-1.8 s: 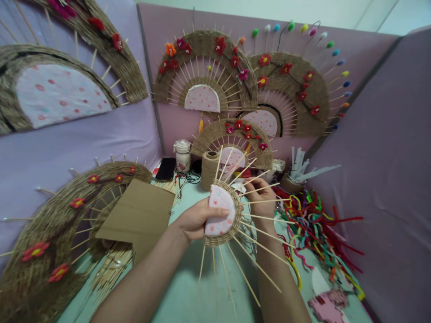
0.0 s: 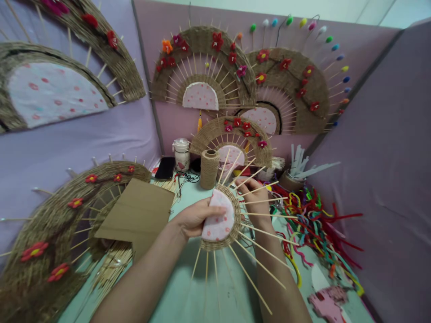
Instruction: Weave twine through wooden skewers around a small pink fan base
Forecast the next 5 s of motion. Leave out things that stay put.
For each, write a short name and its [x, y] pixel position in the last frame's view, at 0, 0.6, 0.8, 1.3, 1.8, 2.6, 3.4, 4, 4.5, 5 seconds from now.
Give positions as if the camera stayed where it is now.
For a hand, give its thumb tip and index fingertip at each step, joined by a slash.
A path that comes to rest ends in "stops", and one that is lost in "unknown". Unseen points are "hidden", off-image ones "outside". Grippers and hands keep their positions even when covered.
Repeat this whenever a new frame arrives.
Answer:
small pink fan base with wooden skewers: [221, 218] [221, 223] [221, 222] [218, 225] [223, 236] [221, 234] [218, 231] [223, 242] [224, 244] [229, 252]
strand of jute twine: [236, 186] [236, 186] [239, 185] [262, 186] [256, 193] [237, 189] [254, 191] [261, 190] [214, 199] [220, 198]
left hand: [230, 211]/[228, 208] [232, 211]/[229, 212] [230, 211]/[228, 210] [230, 214]/[228, 214] [235, 230]/[233, 228] [232, 222]/[234, 203] [227, 212]/[229, 199] [237, 227]/[237, 208] [238, 230]/[244, 218] [244, 219]/[250, 220]
right hand: [237, 182]/[236, 184] [236, 182]/[237, 184] [242, 181]/[242, 184] [274, 187]/[275, 184] [263, 193]/[264, 189] [236, 184]/[236, 186] [264, 187]/[263, 186] [275, 182]/[276, 181] [212, 196]/[214, 193] [223, 191]/[225, 188]

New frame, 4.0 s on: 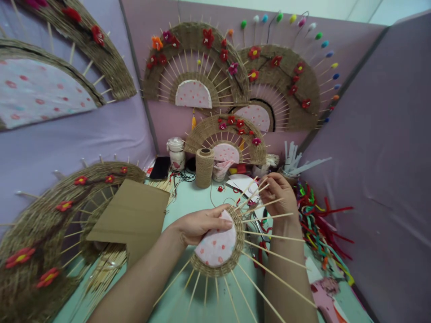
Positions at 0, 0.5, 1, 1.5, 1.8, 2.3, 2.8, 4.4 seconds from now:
small pink fan base with wooden skewers: [218, 240] [217, 242] [222, 249] [226, 263] [221, 252] [214, 218] [210, 209] [208, 178]
strand of jute twine: [255, 187] [208, 198] [214, 196] [225, 203] [226, 200] [240, 200] [234, 209] hidden
left hand: [231, 224]/[231, 206] [231, 227]/[238, 215] [237, 216]/[243, 217] [249, 234]/[255, 231] [240, 223]/[246, 217] [222, 195]/[218, 182] [210, 185]/[204, 179] [183, 174]/[184, 175]
right hand: [267, 179]/[269, 177] [206, 195]/[208, 191] [216, 189]/[219, 186] [270, 191]/[269, 187] [272, 190]/[275, 184] [241, 201]/[241, 198] [228, 197]/[229, 194] unknown

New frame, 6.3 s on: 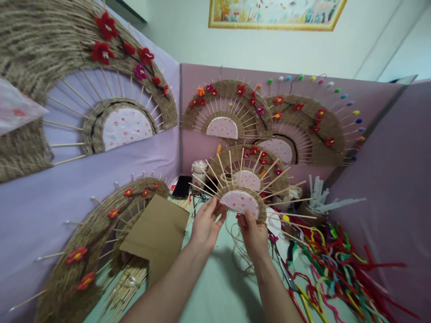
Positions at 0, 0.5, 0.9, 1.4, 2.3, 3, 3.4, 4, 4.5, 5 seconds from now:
small pink fan base with wooden skewers: [241, 201] [232, 206] [220, 214] [228, 236] [234, 235] [234, 235] [233, 234] [231, 240] [229, 241] [232, 231]
strand of jute twine: [240, 249] [238, 253] [235, 257] [253, 213] [257, 221] [257, 221] [263, 223] [272, 219] [273, 220] [255, 243]
left hand: [215, 199]/[215, 200] [209, 197]/[210, 197] [204, 196]/[206, 197] [232, 204]/[230, 202] [238, 211]/[233, 208] [238, 211]/[236, 209] [239, 212]/[239, 213] [241, 217]/[241, 217] [241, 215]/[238, 216] [226, 200]/[224, 199]

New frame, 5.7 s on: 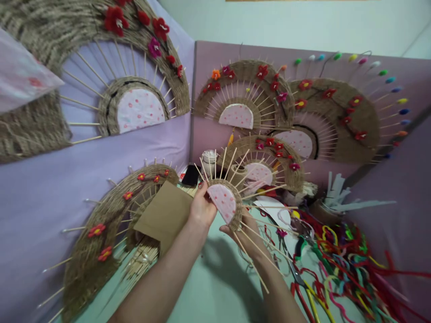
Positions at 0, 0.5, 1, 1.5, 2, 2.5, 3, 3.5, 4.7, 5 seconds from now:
small pink fan base with wooden skewers: [224, 202] [246, 197] [247, 199] [245, 220] [249, 231] [242, 226] [234, 233] [237, 222] [234, 201] [237, 211]
strand of jute twine: [246, 247] [244, 244] [248, 243] [270, 237] [278, 236] [274, 231] [279, 232] [269, 235] [257, 254] [263, 243]
left hand: [206, 182]/[209, 181] [216, 181]/[222, 182] [223, 183]/[227, 183] [237, 189]/[240, 190] [247, 201]/[249, 200] [245, 195]/[247, 194] [252, 209]/[250, 207] [240, 191]/[240, 190] [223, 183]/[224, 185] [235, 189]/[232, 186]
right hand: [221, 225]/[225, 202] [246, 210]/[244, 199] [247, 211]/[248, 200] [268, 208]/[266, 206] [291, 212]/[288, 213] [285, 216]/[285, 219] [305, 211]/[302, 208] [281, 213]/[276, 211] [240, 220]/[239, 201] [260, 211]/[257, 207]

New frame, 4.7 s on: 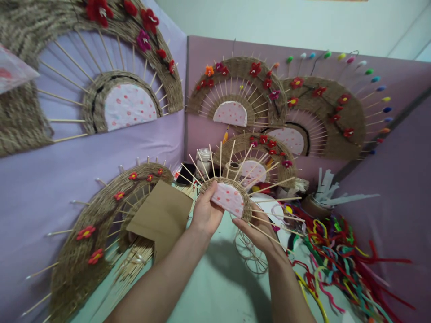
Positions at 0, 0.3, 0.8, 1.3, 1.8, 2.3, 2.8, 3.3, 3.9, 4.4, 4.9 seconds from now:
small pink fan base with wooden skewers: [228, 198] [230, 209] [234, 215] [228, 221] [228, 210] [226, 201] [229, 203] [225, 202] [221, 201] [222, 196] [221, 194]
strand of jute twine: [251, 249] [256, 239] [262, 235] [265, 228] [258, 237] [254, 235] [258, 236] [255, 235] [256, 234] [256, 239] [255, 238]
left hand: [217, 181]/[218, 183] [229, 187]/[225, 184] [238, 195]/[233, 188] [240, 207]/[235, 199] [230, 188]/[226, 184] [229, 193]/[228, 187] [234, 196]/[231, 189] [233, 198]/[228, 190] [228, 195]/[224, 188] [225, 186]/[224, 181] [224, 185]/[223, 181]
right hand: [234, 218]/[233, 199] [253, 207]/[251, 204] [269, 210]/[267, 210] [290, 209]/[288, 210] [262, 217]/[260, 219] [257, 213]/[254, 211] [265, 213]/[262, 213] [280, 212]/[279, 215] [289, 213]/[286, 213] [262, 220]/[263, 228] [262, 218]/[261, 224]

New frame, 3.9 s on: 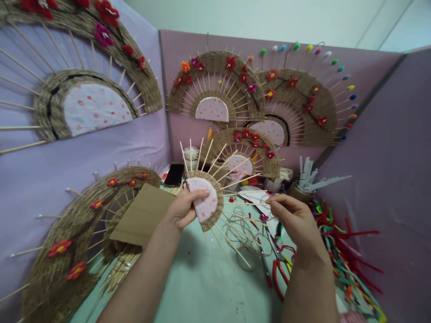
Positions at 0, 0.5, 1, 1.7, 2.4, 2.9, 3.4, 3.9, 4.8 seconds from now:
small pink fan base with wooden skewers: [204, 198] [205, 193] [204, 192] [203, 192] [197, 189] [199, 189] [200, 188] [200, 188] [195, 186]
strand of jute twine: [241, 226] [241, 231] [240, 230] [240, 228] [241, 234] [238, 235] [239, 235] [240, 233] [240, 230]
left hand: [210, 192]/[207, 185] [208, 183]/[207, 178] [207, 182]/[206, 178] [208, 184]/[205, 181] [200, 179]/[199, 175] [209, 188]/[204, 177] [211, 187]/[208, 177] [211, 186]/[211, 178] [206, 184]/[203, 176]
right hand: [270, 202]/[268, 203] [244, 212]/[247, 220] [245, 211]/[245, 216] [275, 194]/[272, 192] [239, 205]/[239, 208] [228, 215]/[230, 221] [239, 212]/[240, 215] [242, 210]/[242, 212] [248, 206]/[247, 207]

